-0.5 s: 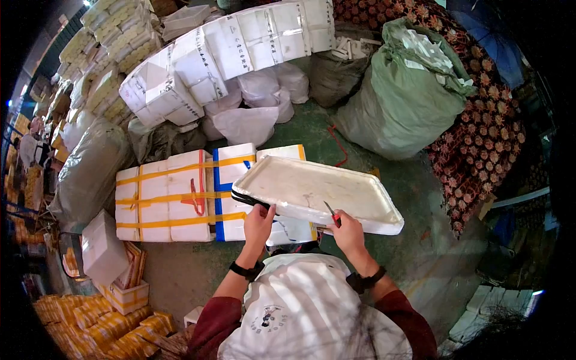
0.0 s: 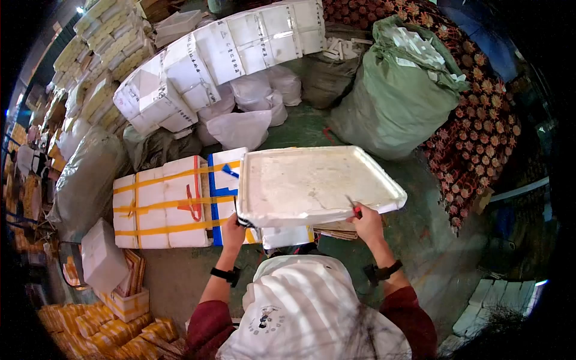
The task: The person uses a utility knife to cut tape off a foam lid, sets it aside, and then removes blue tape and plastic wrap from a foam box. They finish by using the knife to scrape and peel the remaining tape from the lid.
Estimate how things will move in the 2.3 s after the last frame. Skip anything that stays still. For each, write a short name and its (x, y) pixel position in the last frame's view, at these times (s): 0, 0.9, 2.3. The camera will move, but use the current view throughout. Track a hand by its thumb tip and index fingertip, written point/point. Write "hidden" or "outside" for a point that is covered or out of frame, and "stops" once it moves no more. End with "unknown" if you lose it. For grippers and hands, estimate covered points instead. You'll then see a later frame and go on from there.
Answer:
white foam lid: (317, 184) (252, 201) (323, 184)
red utility knife: (355, 209) (282, 205) (377, 196)
tangle of blue and black tape: (238, 198) (237, 218) (286, 200)
left hand: (247, 220)/(246, 218) (278, 235)/(276, 238) (221, 224)/(222, 224)
right hand: (349, 218)/(354, 207) (268, 216)/(270, 212) (362, 184)/(364, 184)

